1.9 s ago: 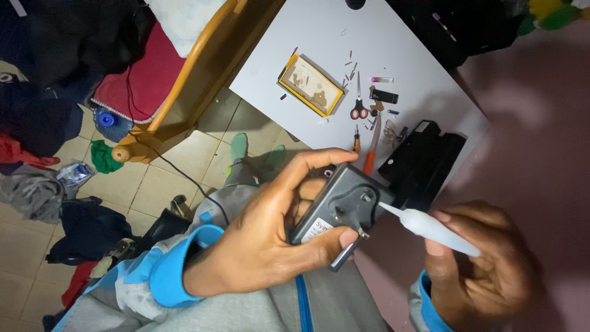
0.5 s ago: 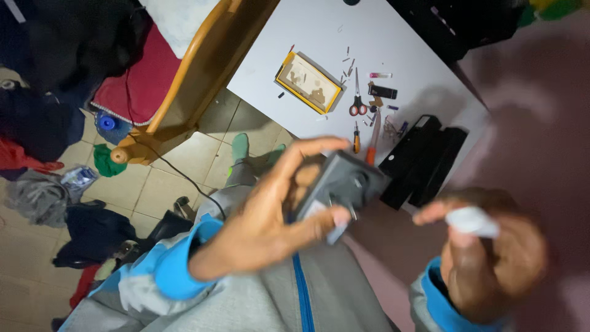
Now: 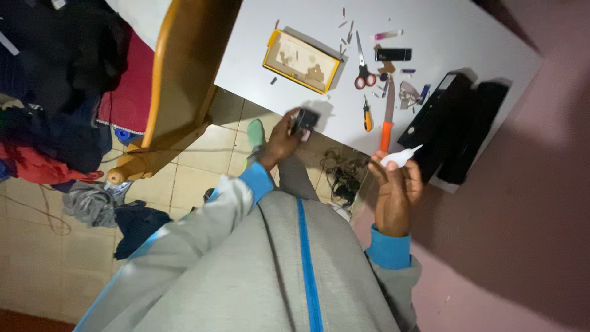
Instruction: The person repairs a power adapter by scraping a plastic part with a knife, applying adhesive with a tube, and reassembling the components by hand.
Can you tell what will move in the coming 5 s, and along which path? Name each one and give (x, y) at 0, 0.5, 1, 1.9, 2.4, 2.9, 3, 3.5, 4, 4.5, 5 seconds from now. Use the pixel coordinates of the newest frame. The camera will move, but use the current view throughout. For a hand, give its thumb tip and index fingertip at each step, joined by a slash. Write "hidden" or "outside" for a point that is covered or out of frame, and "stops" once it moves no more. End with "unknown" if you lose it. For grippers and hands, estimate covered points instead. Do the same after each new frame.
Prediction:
white glue tube: (399, 158) (409, 170) (398, 176) (415, 304) (391, 301) (398, 291) (400, 291) (405, 292) (397, 282) (397, 286) (403, 285)
small black plastic plug pin: (273, 80) (273, 80) (281, 105) (331, 252) (318, 258) (321, 252) (321, 251) (320, 241) stops
left hand: (303, 134)/(299, 110) (288, 107)/(284, 92) (267, 85)/(269, 84) (313, 265)/(312, 250) (292, 274)/(285, 263) (289, 265)/(285, 259) (288, 264)/(285, 257) (290, 256)/(290, 245) (290, 253)/(290, 243) (289, 249)/(282, 248) (291, 248)/(274, 251)
right hand: (392, 165)/(394, 155) (403, 176)/(404, 168) (395, 182)/(395, 174) (415, 322)/(436, 287) (389, 305)/(411, 290) (398, 294)/(421, 283) (399, 292)/(419, 281) (407, 294)/(423, 283) (397, 286)/(419, 272) (396, 290)/(414, 275) (403, 287)/(422, 275)

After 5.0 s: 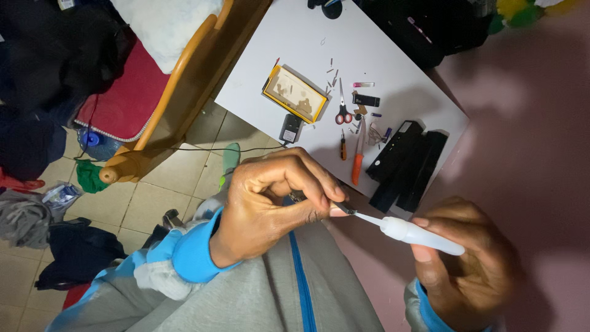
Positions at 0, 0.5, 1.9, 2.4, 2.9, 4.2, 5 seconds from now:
white glue tube: (414, 234) (415, 235) (414, 238) (410, 238) (436, 238) (337, 158) (335, 159)
small black plastic plug pin: (345, 207) (347, 207) (351, 209) (351, 210) (347, 212) (375, 167) (333, 153)
left hand: (330, 205)/(318, 206) (329, 203)/(320, 208) (332, 206)/(321, 210) (332, 205)/(322, 209) (328, 211)/(320, 217) (312, 181)/(314, 174) (291, 167)/(290, 161)
right hand: (413, 237)/(430, 224) (414, 237)/(432, 224) (413, 244)/(431, 229) (411, 244)/(429, 230) (427, 236)/(439, 225) (332, 159)/(336, 159) (330, 160)/(333, 162)

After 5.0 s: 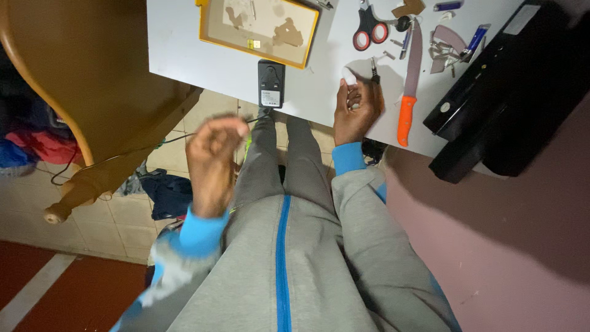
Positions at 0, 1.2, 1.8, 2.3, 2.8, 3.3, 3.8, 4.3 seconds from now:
white glue tube: (350, 77) (345, 80) (350, 83) (350, 102) (359, 111) (355, 113) (349, 115) (329, 124)
small black plastic plug pin: (251, 121) (213, 94) (214, 88) stops
small white glue cap: (301, 77) (301, 77) (301, 77) (307, 88) (314, 101) (321, 114) (317, 118) (319, 126)
left hand: (243, 132)/(239, 124) (216, 104)/(211, 102) (205, 102)/(197, 99) (308, 112)/(318, 75) (311, 97)/(322, 78) (317, 105)/(315, 80) (322, 120)/(311, 76) (330, 131)/(347, 88)
right hand: (342, 81)/(348, 84) (337, 82)/(343, 89) (340, 87)/(346, 90) (341, 105)/(352, 100) (354, 117)/(359, 112) (355, 122)/(358, 111) (361, 116)/(362, 105) (339, 126)/(332, 115)

